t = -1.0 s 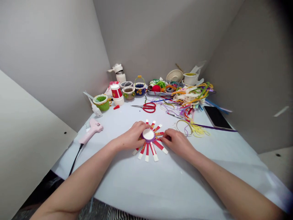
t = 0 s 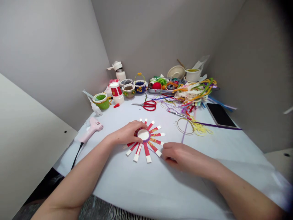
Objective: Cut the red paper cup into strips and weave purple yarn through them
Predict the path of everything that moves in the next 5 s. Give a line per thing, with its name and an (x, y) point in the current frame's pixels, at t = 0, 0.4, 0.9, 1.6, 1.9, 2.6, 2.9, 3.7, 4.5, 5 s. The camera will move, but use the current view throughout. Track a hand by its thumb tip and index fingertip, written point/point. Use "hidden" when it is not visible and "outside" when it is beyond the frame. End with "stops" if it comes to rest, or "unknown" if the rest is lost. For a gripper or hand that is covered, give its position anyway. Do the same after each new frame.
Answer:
red paper cup cut into strips: (144, 137) (145, 140) (148, 137) (146, 134) (144, 135) (147, 141) (149, 138) (145, 136) (147, 140) (150, 139)
purple yarn: (184, 134) (186, 128) (186, 127) (186, 126) (183, 131) (187, 127) (186, 127) (184, 129) (188, 127) (188, 127)
left hand: (143, 141)/(148, 132) (144, 143)/(150, 134) (145, 141)/(152, 130) (147, 138)/(148, 126) (144, 138)/(147, 128) (145, 144)/(152, 134) (146, 141)/(154, 131) (145, 140)/(151, 130) (145, 144)/(153, 135) (153, 142)/(155, 132)
right hand: (169, 157)/(170, 164) (163, 140)/(167, 145) (163, 136)/(167, 140) (165, 138)/(163, 140) (167, 152)/(167, 160) (164, 136)/(168, 140) (163, 137)/(166, 140) (168, 151)/(167, 157) (165, 136)/(166, 139) (164, 136)/(166, 139)

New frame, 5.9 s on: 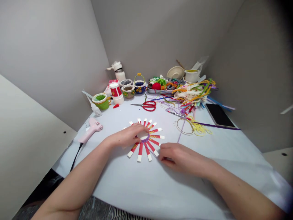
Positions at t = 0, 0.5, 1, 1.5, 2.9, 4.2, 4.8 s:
purple yarn: (181, 133) (184, 129) (185, 128) (185, 128) (184, 127) (182, 130) (184, 128)
left hand: (140, 139)/(150, 136) (140, 141)/(151, 138) (141, 142)/(155, 138) (149, 142)/(151, 131) (143, 143)/(151, 135) (143, 139)/(148, 131) (143, 142)/(150, 135)
right hand: (165, 159)/(164, 166) (164, 142)/(166, 146) (162, 138)/(164, 142) (162, 139)/(164, 141) (163, 137)/(167, 142) (167, 153)/(168, 160) (165, 140)/(166, 144)

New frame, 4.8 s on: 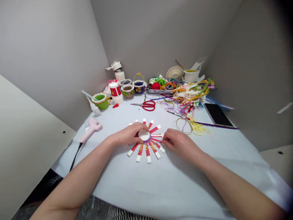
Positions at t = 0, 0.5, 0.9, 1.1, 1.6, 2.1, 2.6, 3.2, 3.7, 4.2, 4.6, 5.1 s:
purple yarn: (183, 128) (184, 127) (184, 126) (183, 126) (181, 133) (183, 127) (184, 127) (184, 128) (186, 128) stops
left hand: (142, 141)/(150, 134) (143, 139)/(154, 132) (146, 139)/(153, 130) (143, 137)/(152, 130) (143, 136)/(152, 131) (144, 142)/(156, 137) (148, 140)/(153, 130) (144, 141)/(152, 133) (144, 141)/(151, 133) (145, 143)/(154, 136) (150, 141)/(152, 130) (143, 141)/(150, 133)
right hand: (164, 140)/(165, 144) (163, 136)/(164, 139) (163, 137)/(162, 139) (165, 140)/(162, 142) (165, 156)/(165, 162) (165, 135)/(167, 139) (163, 136)/(165, 140) (167, 146)/(165, 151) (171, 145)/(172, 150) (164, 136)/(167, 140) (164, 135)/(166, 139) (167, 140)/(164, 142)

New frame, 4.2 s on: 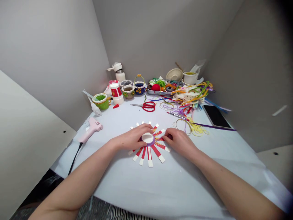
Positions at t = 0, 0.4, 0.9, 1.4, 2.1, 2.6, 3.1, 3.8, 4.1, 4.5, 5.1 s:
red paper cup cut into strips: (148, 141) (148, 139) (145, 138) (144, 139) (148, 142) (147, 139) (144, 138) (146, 141) (147, 139) (147, 136) (144, 136)
purple yarn: (185, 128) (185, 128) (186, 127) (180, 134) (183, 128) (183, 128) (183, 129) (184, 126) (183, 127) (184, 128) (181, 132)
left hand: (145, 143)/(155, 137) (151, 141)/(152, 131) (144, 141)/(150, 133) (142, 141)/(149, 134) (144, 143)/(154, 138) (151, 142)/(153, 132) (141, 140)/(149, 133) (142, 143)/(152, 138) (143, 140)/(154, 135) (150, 139)/(151, 131) (142, 139)/(148, 132)
right hand: (164, 137)/(167, 140) (164, 136)/(166, 140) (168, 140)/(164, 143) (167, 161)/(169, 168) (165, 137)/(166, 140) (165, 137)/(166, 140) (168, 152)/(166, 157) (164, 137)/(167, 141) (163, 137)/(166, 141) (163, 137)/(166, 140) (167, 154)/(167, 160)

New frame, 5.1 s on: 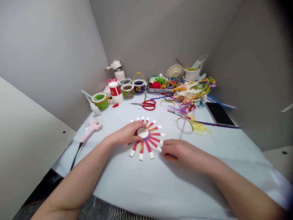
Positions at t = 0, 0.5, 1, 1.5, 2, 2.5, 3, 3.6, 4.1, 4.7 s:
red paper cup cut into strips: (143, 136) (146, 140) (149, 138) (147, 136) (144, 138) (147, 141) (149, 138) (145, 137) (145, 138) (148, 139)
purple yarn: (182, 131) (185, 127) (185, 126) (185, 125) (181, 133) (184, 126) (185, 126) (185, 128) (187, 127) (187, 126)
left hand: (142, 138)/(148, 131) (143, 142)/(151, 135) (143, 141)/(154, 135) (150, 139)/(152, 132) (144, 140)/(151, 136) (145, 143)/(154, 139) (150, 141)/(155, 133) (146, 140)/(151, 132) (145, 142)/(151, 133) (146, 142)/(155, 136)
right hand: (167, 153)/(167, 160) (165, 140)/(168, 144) (163, 136)/(166, 140) (164, 136)/(164, 138) (167, 159)/(168, 166) (164, 136)/(167, 140) (163, 136)/(165, 139) (169, 147)/(168, 152) (169, 143)/(171, 147) (164, 136)/(166, 139)

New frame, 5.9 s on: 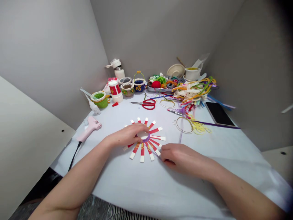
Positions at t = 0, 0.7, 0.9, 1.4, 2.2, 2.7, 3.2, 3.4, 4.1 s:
purple yarn: (181, 134) (182, 125) (181, 124) (181, 123) (181, 128) (181, 125) (181, 124) (181, 125) (179, 125)
left hand: (141, 140)/(150, 135) (142, 142)/(154, 140) (143, 141)/(154, 138) (147, 141)/(152, 136) (143, 142)/(152, 137) (144, 140)/(153, 137) (150, 138)/(152, 128) (147, 138)/(150, 126) (144, 140)/(151, 132)
right hand: (168, 159)/(169, 166) (164, 136)/(165, 139) (164, 136)/(165, 139) (167, 136)/(165, 138) (169, 151)/(169, 157) (163, 135)/(164, 139) (163, 136)/(164, 139) (165, 139)/(163, 142) (168, 142)/(168, 147)

